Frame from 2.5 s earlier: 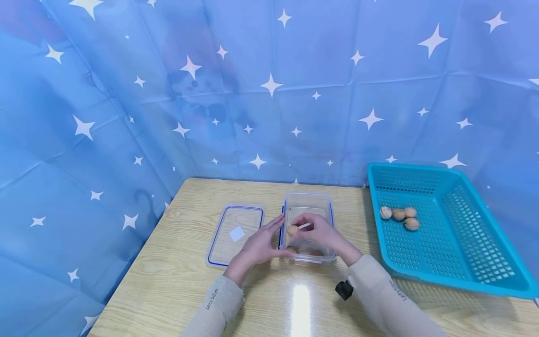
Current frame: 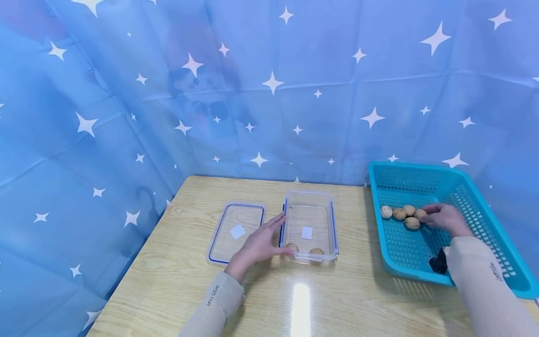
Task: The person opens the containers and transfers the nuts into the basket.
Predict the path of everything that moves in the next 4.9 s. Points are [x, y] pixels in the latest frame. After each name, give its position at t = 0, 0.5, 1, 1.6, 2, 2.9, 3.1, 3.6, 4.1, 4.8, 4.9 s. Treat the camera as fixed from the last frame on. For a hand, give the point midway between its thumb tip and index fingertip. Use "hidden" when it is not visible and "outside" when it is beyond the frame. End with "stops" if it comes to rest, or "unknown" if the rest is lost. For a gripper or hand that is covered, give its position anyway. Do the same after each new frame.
light brown walnut: [292, 248] [292, 248] [292, 248] [292, 248] [292, 248] [292, 248] [292, 248] [292, 247] [292, 247] [291, 241] [290, 237]

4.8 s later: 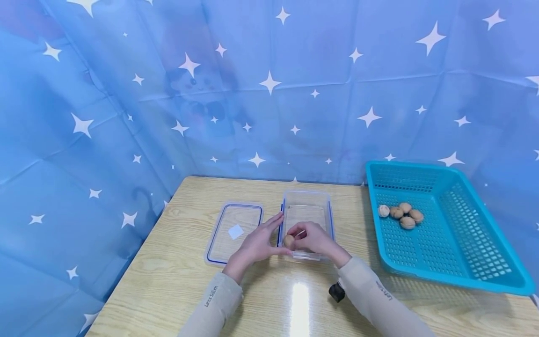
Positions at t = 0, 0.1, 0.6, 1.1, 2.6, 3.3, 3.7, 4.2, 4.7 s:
light brown walnut: [289, 241] [289, 237] [301, 213] [334, 191] [418, 204] [412, 205] stops
right hand: [296, 239] [296, 236] [308, 211] [343, 188] [428, 202] [429, 201] [415, 184] [397, 175] [367, 181]

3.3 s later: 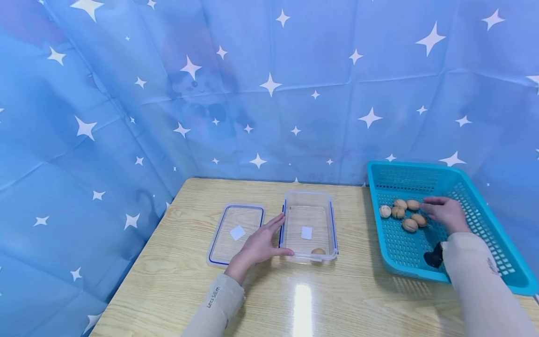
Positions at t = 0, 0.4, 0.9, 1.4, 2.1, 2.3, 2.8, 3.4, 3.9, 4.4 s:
golden brown walnut: [318, 253] [318, 253] [318, 253] [318, 253] [318, 253] [318, 253] [292, 249] [292, 247] [302, 217] [367, 177]
right hand: [430, 201] [416, 184] [398, 175] [368, 181] [312, 227] [305, 238] [298, 248] [296, 247] [308, 215] [371, 174]

